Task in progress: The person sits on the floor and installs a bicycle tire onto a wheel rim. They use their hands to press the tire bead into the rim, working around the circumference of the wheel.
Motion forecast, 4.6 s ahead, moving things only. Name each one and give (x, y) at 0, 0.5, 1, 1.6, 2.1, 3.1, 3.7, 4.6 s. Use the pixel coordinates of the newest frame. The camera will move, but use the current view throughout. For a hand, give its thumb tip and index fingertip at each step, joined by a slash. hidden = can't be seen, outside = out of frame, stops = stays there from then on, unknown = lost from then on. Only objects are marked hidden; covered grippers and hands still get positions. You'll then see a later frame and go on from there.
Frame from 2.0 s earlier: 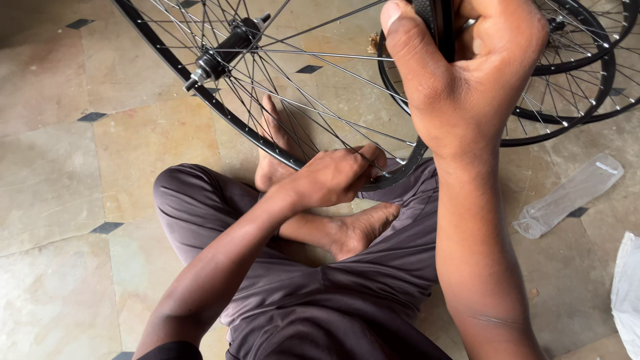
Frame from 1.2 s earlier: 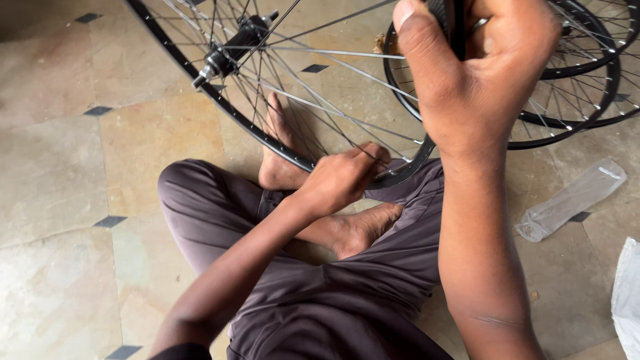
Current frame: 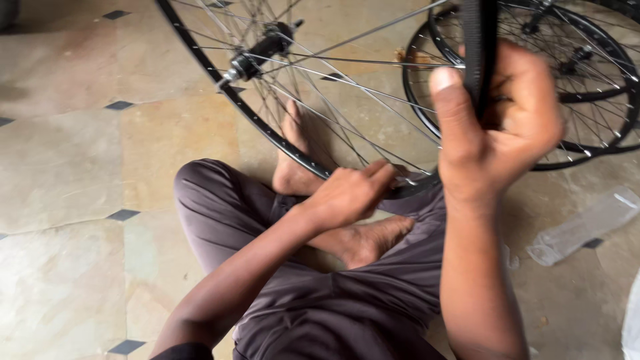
left hand: (382, 191)/(390, 174) (386, 191)/(397, 175) (384, 186)/(394, 168) (384, 183)/(392, 166) (378, 183)/(381, 170) (375, 187)/(392, 178) (377, 192)/(393, 179) (401, 173)/(411, 160)
right hand: (443, 69)/(467, 66) (439, 62)/(459, 57) (438, 72)/(459, 57) (429, 65)/(449, 59) (432, 68)/(456, 50) (426, 74)/(450, 55) (431, 69)/(454, 57) (436, 73)/(456, 61)

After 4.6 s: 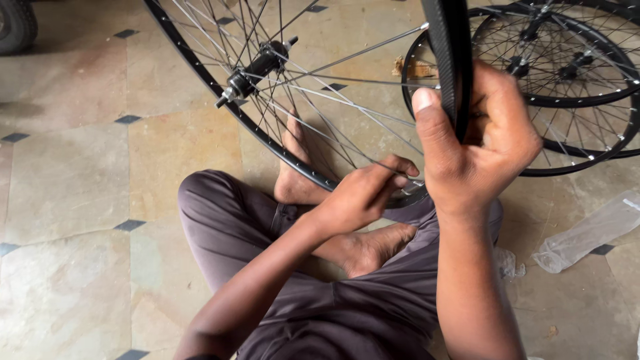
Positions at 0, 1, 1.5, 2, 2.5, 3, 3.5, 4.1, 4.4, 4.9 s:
black spoked bicycle wheel with rubber rim strip: (259, 69) (266, 68) (269, 68) (263, 72) (261, 73) (258, 82) (262, 77) (256, 83) (284, 83) (271, 74)
left hand: (402, 184)/(411, 171) (401, 192)/(400, 186) (402, 191)/(402, 185) (392, 200)/(408, 189) (419, 190)/(417, 182) (428, 187)/(429, 162) (416, 192)/(422, 179) (426, 197)/(423, 185) (439, 209)/(431, 207) (391, 201)/(386, 192)
right hand: (429, 92)/(449, 80) (437, 93)/(457, 86) (448, 95)/(468, 86) (444, 102)/(466, 92) (437, 108)/(458, 96) (447, 106)/(466, 96) (455, 104)/(477, 95) (452, 117)/(472, 106) (450, 44)/(469, 29) (465, 57)/(478, 55)

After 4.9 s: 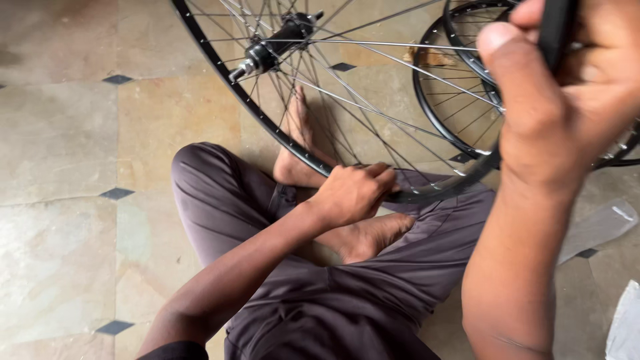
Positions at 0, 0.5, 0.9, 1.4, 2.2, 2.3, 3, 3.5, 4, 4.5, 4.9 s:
black spoked bicycle wheel with rubber rim strip: (281, 42) (286, 43) (281, 46) (266, 50) stops
left hand: (393, 189)/(388, 180) (401, 204)/(409, 183) (403, 196)/(410, 175) (401, 186)/(416, 165) (393, 180)/(406, 165) (387, 188)/(412, 170) (418, 186)/(421, 168) (424, 178)/(435, 165) (411, 173)/(415, 162) (417, 186)/(431, 161) (405, 180)/(413, 162)
right hand: (503, 40)/(518, 40) (504, 51)/(512, 57) (492, 51)/(499, 64) (474, 39)/(476, 62) (459, 44)/(461, 73) (462, 44)/(464, 73) (478, 50)/(482, 60) (479, 52)/(483, 59) (466, 47)/(478, 67) (473, 48)/(479, 64) (469, 52)/(479, 69)

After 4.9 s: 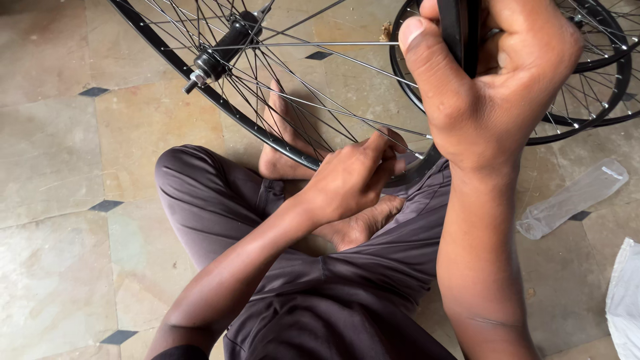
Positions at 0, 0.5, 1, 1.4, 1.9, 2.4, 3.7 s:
black spoked bicycle wheel with rubber rim strip: (230, 46) (233, 43) (237, 41) (245, 34) (256, 33) (262, 30) (253, 31)
left hand: (386, 163)/(393, 144) (396, 168)/(406, 146) (399, 186)/(410, 153) (394, 181)/(397, 156) (393, 197)/(391, 168) (403, 184)/(423, 158) (374, 201)/(390, 184)
right hand: (422, 27)/(434, 43) (432, 36)/(442, 47) outside outside/(475, 18) outside/(496, 24) outside/(511, 34) outside/(457, 57)

